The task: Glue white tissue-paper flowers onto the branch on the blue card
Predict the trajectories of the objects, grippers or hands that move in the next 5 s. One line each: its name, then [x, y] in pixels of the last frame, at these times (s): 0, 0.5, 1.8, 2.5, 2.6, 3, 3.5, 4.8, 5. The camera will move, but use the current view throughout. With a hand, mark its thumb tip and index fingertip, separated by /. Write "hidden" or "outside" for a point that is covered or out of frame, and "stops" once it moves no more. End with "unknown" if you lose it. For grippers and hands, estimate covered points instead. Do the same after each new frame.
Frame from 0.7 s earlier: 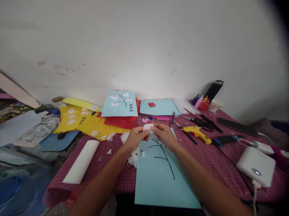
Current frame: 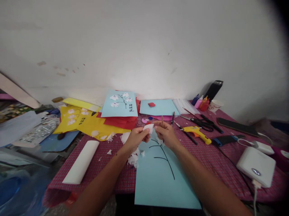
wooden-handled paintbrush: [162, 122] [160, 124] [165, 122] [151, 135] [150, 128] [164, 125] stops
white tissue-paper petal: [149, 128] [148, 131] [148, 130] [134, 123] [135, 124] [144, 131] [146, 132] [147, 129] [147, 129]
white tissue-paper petal: hidden hidden [153, 123] [147, 141] stops
left hand: [150, 129]/[149, 135] [151, 131]/[148, 137] [149, 132]/[149, 133] [135, 124]/[135, 125] [136, 125]/[136, 126] [143, 132]/[143, 134] [145, 132]/[145, 134] [147, 128]/[146, 123] [147, 128]/[146, 123]
right hand: [155, 127]/[154, 124] [152, 131]/[152, 130] [156, 124]/[158, 127] [147, 135]/[149, 137] [155, 125]/[154, 131] [166, 117]/[159, 125] [161, 120]/[156, 127] [161, 119]/[157, 125] [161, 120]/[157, 125]

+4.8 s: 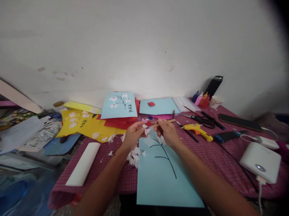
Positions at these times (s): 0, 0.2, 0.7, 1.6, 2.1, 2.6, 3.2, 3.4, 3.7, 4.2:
wooden-handled paintbrush: [162, 124] [162, 124] [159, 124] [159, 124] [159, 123] [158, 125] [155, 130] [160, 124] [163, 123] [166, 121]
white tissue-paper petal: [147, 129] [147, 129] [145, 128] [147, 130] [150, 129] [148, 131] [141, 139] [137, 148] [140, 167] [140, 167]
left hand: [146, 128]/[145, 122] [147, 128]/[145, 123] [147, 128]/[145, 123] [148, 129]/[147, 124] [149, 130]/[149, 125] [147, 130]/[147, 125] [142, 141]/[142, 136] [137, 152]/[141, 147] [140, 145]/[143, 143] [146, 138]/[147, 139]
right hand: [160, 119]/[156, 124] [160, 119]/[156, 124] [156, 124]/[154, 125] [155, 124]/[156, 127] [154, 125]/[155, 128] [153, 126]/[153, 127] [150, 129]/[151, 137] [157, 122]/[157, 128] [160, 120]/[160, 127] [161, 119]/[162, 124]

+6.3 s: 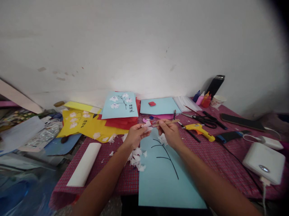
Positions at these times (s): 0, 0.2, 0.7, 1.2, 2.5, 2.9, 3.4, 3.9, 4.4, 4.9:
white tissue-paper petal: [147, 125] [148, 126] [149, 127] [150, 127] [150, 128] [153, 128] [153, 129] [153, 130] [153, 130] [133, 144]
left hand: [149, 127]/[148, 127] [149, 128]/[148, 126] [150, 129]/[150, 125] [150, 127]/[150, 126] [150, 128]/[150, 127] [151, 128]/[152, 128] [151, 129]/[153, 129] [151, 130]/[153, 131] [152, 131]/[153, 132] [139, 132]/[140, 133]
right hand: [161, 121]/[158, 124] [159, 122]/[157, 125] [161, 120]/[158, 124] [157, 122]/[155, 125] [158, 123]/[158, 124] [157, 123]/[158, 127] [157, 123]/[157, 126] [157, 126]/[156, 124] [155, 125]/[156, 129] [161, 121]/[161, 126]

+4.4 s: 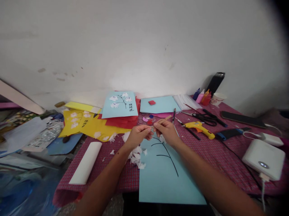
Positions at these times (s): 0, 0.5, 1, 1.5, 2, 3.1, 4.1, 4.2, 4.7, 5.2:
wooden-handled paintbrush: [161, 122] [167, 119] [163, 121] [162, 122] [162, 122] [167, 124] [165, 122] stops
white tissue-paper petal: [153, 128] [133, 142] hidden hidden hidden hidden hidden hidden hidden hidden
white tissue-paper petal: hidden hidden hidden [131, 137] [131, 138] [147, 122] [146, 125] [146, 125] [147, 126] [148, 126]
left hand: [152, 129]/[153, 131] [139, 131]/[139, 131] [125, 143]/[129, 141] [126, 140]/[129, 136] [126, 138]/[127, 141] [147, 122]/[145, 122] [148, 125]/[148, 124] [148, 125]/[148, 124] [149, 126]/[149, 126] [151, 127]/[152, 126]
right hand: [155, 123]/[156, 127] [160, 119]/[161, 124] [159, 121]/[160, 125] [157, 122]/[159, 126] [157, 122]/[159, 126] [160, 120]/[158, 119] [159, 120]/[156, 122] [158, 121]/[156, 123] [156, 122]/[155, 125] [158, 120]/[157, 123]

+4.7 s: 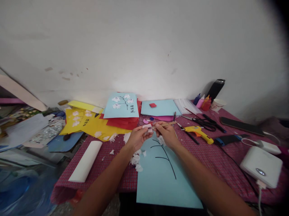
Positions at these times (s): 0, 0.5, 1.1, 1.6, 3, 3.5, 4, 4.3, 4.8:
white tissue-paper petal: [148, 127] [149, 127] [151, 130] [152, 131] [153, 131] [153, 130] [152, 131] [150, 131] [150, 132]
left hand: [149, 128]/[150, 128] [151, 129]/[153, 128] [154, 131]/[156, 132] [154, 133]/[157, 133] [155, 133]/[157, 129] [152, 133]/[155, 127] [151, 132]/[153, 124] [148, 132]/[152, 126] [151, 134]/[155, 128]

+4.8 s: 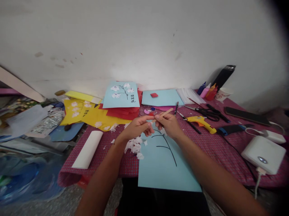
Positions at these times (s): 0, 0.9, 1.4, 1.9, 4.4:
wooden-handled paintbrush: [163, 115] [164, 115] [165, 113] [171, 111] [209, 151]
white tissue-paper petal: [151, 122] [131, 127] hidden hidden hidden
left hand: [153, 124]/[156, 117] [128, 126]/[131, 125] [124, 112]/[125, 118] [145, 136]/[148, 135] [129, 118]/[127, 129]
right hand: [156, 116]/[157, 122] [160, 113]/[161, 118] [161, 112]/[162, 118] [165, 109]/[165, 115] [211, 128]/[209, 124]

